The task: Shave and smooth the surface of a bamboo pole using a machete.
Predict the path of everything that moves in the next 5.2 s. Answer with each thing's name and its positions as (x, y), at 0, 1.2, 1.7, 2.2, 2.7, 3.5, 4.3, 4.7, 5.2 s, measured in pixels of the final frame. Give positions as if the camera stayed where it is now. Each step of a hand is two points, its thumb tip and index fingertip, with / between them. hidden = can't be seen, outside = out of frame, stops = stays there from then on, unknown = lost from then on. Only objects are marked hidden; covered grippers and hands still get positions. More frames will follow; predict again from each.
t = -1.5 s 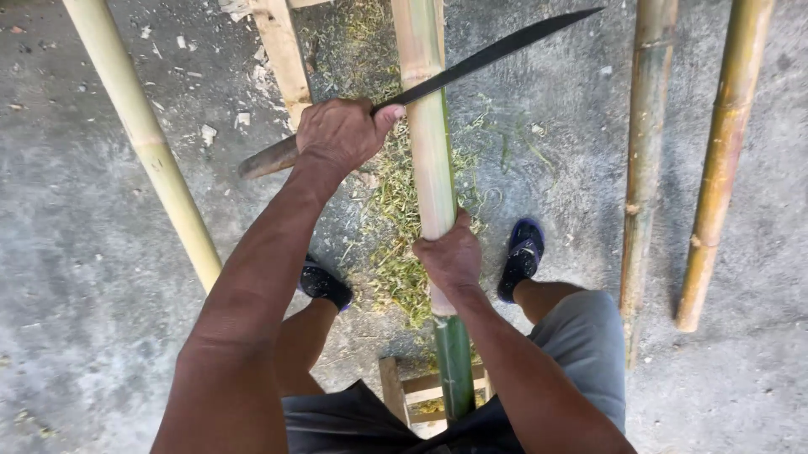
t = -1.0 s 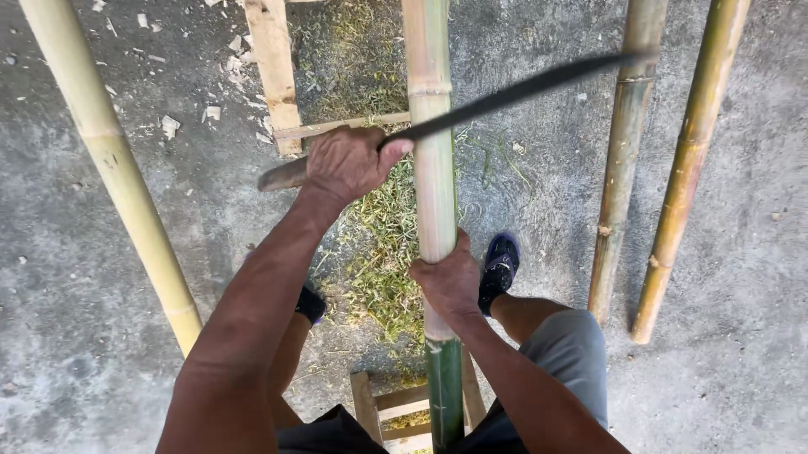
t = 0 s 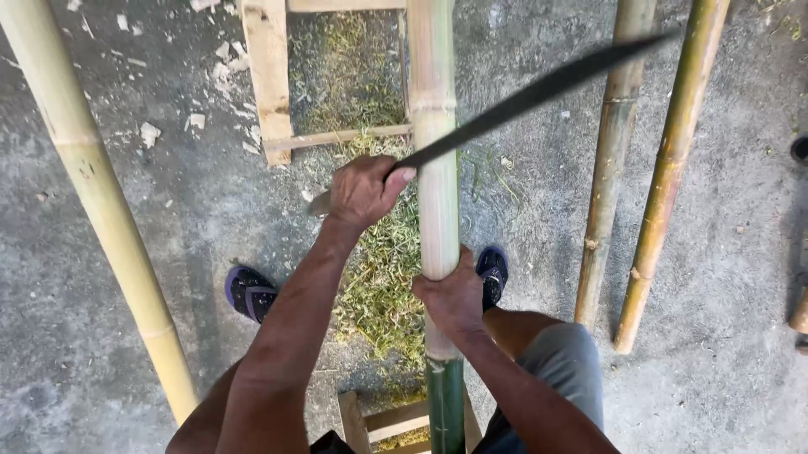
machete with wooden handle: (473, 129) (469, 152) (475, 146) (486, 183) (394, 93) (412, 136) (432, 148) (460, 141) (370, 179)
left hand: (406, 162)/(394, 167) (403, 176)/(376, 174) (404, 178)/(382, 176) (426, 227)/(413, 218) (392, 92)/(367, 102) (408, 133)/(379, 133) (410, 137)/(384, 140) (411, 166)/(386, 172) (357, 240)/(363, 255)
right hand: (419, 278)/(456, 245) (420, 280)/(458, 245) (425, 277)/(458, 243) (428, 282)/(458, 247) (427, 280)/(454, 243) (428, 282)/(454, 245) (426, 282)/(455, 243) (427, 283)/(457, 244) (421, 201)/(477, 154)

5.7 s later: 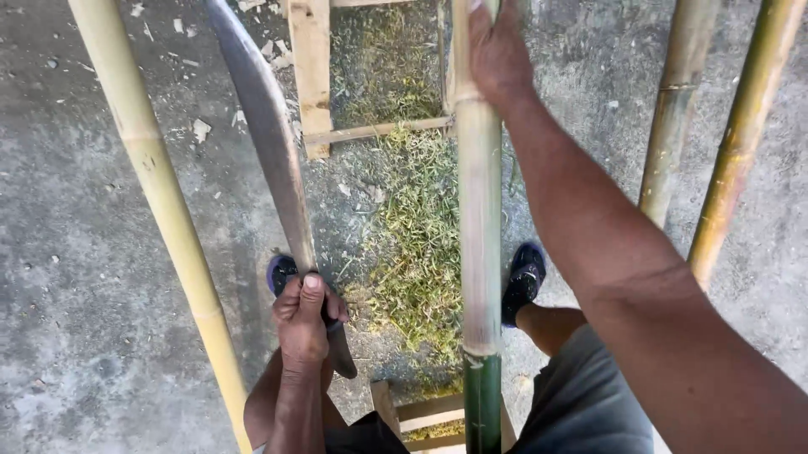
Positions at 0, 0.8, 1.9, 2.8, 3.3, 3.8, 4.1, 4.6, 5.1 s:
machete with wooden handle: (285, 183) (404, 140) (432, 283) (360, 388) (366, 331) (374, 346) (379, 344) (372, 360) (370, 348)
partly shaved green bamboo pole: (480, 208) (465, 225) (465, 227) (466, 241) (474, 203) (469, 201) (475, 206) (475, 232) (465, 214)
left hand: (312, 276)/(325, 292) (403, 160)/(370, 167) (412, 320)/(398, 337) (382, 400)/(371, 374) (386, 355)/(380, 334) (395, 363)/(387, 341) (398, 362)/(390, 352) (389, 364)/(381, 348) (389, 351)/(382, 346)
right hand: (480, 2)/outside (453, 294)/(484, 258) (445, 290)/(480, 258) (479, 359)/(449, 325) (469, 332)/(443, 302) (437, 313)/(461, 293) (439, 309)/(467, 291) (442, 362)/(480, 325) (446, 382)/(465, 350)

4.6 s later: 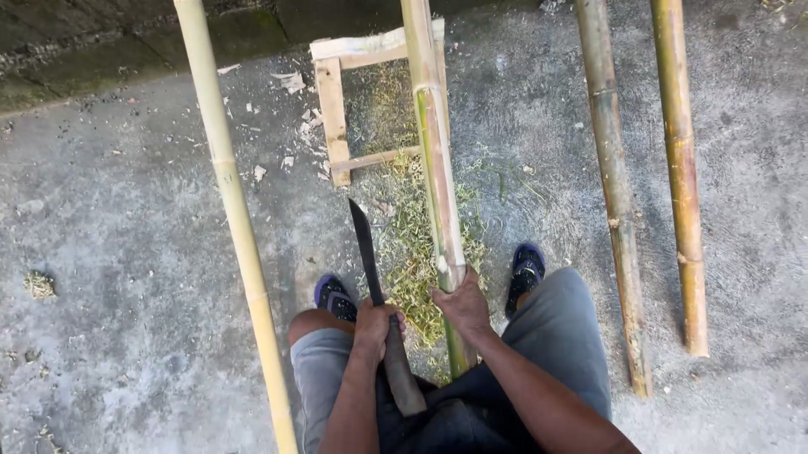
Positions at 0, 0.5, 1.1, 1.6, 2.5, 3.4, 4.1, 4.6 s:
machete with wooden handle: (379, 304) (378, 299) (381, 296) (384, 296) (395, 349) (397, 342) (373, 344) (280, 351)
left hand: (393, 306)/(387, 296) (394, 300)/(389, 298) (396, 299)/(390, 295) (398, 297)/(392, 294) (405, 395)/(407, 382) (409, 385)/(409, 372) (388, 373)/(389, 359) (304, 377)/(316, 377)
right hand: (431, 290)/(463, 266) (440, 318)/(457, 296) (443, 323)/(455, 295) (438, 312)/(451, 294) (412, 276)/(407, 286) (432, 285)/(429, 277) (450, 293)/(442, 278) (552, 254)/(549, 243)

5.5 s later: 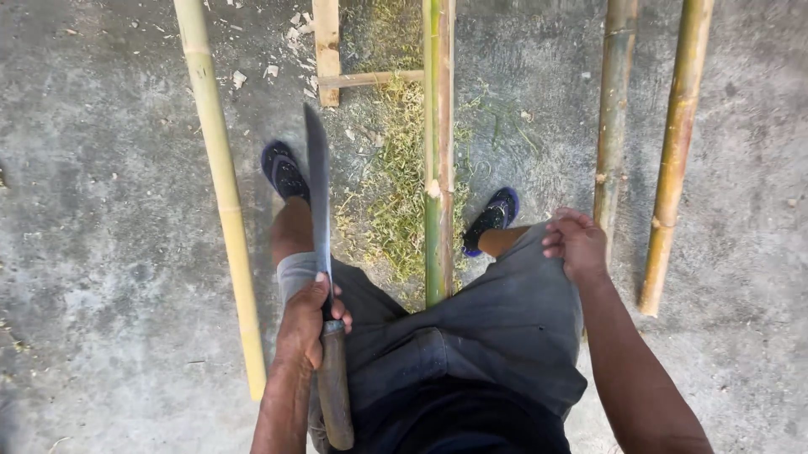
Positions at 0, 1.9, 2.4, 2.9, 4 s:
machete with wooden handle: (323, 271) outside outside (404, 11) (398, 117)
left hand: (322, 274)/(336, 292) outside/(372, 7) outside (401, 10)/(374, 26) (389, 115)/(366, 130)
right hand: (560, 213)/(558, 208) (472, 0)/outside unknown

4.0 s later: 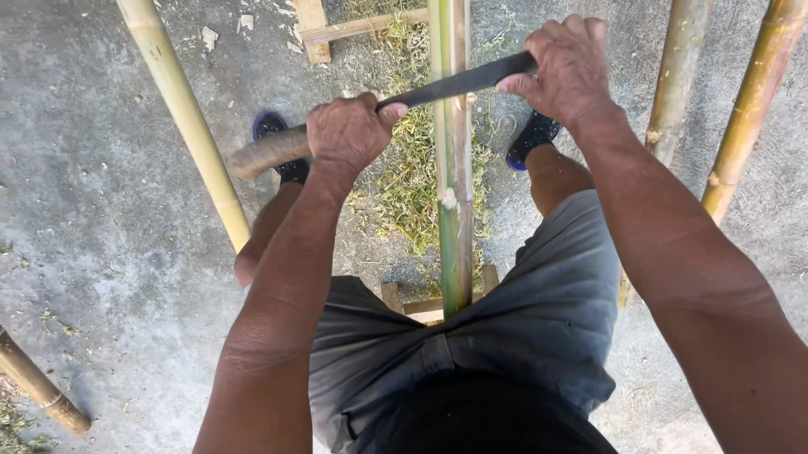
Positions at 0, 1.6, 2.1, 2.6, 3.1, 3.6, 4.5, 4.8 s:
machete with wooden handle: (410, 98) outside (421, 116) (421, 88) outside (412, 127) outside (415, 5)
left hand: (400, 105)/(371, 120) outside/(364, 12) (405, 126)/(376, 144) (414, 90)/(380, 115) outside (413, 130)/(381, 154) outside (401, 14)/(368, 31)

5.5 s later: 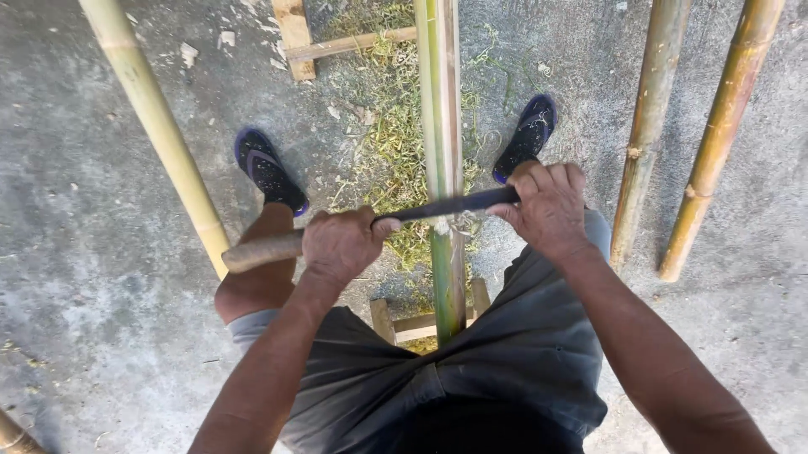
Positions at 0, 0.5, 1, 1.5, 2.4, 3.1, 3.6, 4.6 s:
machete with wooden handle: (404, 216) outside (408, 58) (413, 185) outside (413, 150) (417, 154) (415, 74)
left hand: (397, 219)/(364, 233) outside/(357, 10) (395, 66)/(363, 83) (398, 195)/(371, 211) outside/(367, 1) (395, 161)/(369, 179) (400, 156)/(371, 175) (394, 88)/(369, 108)

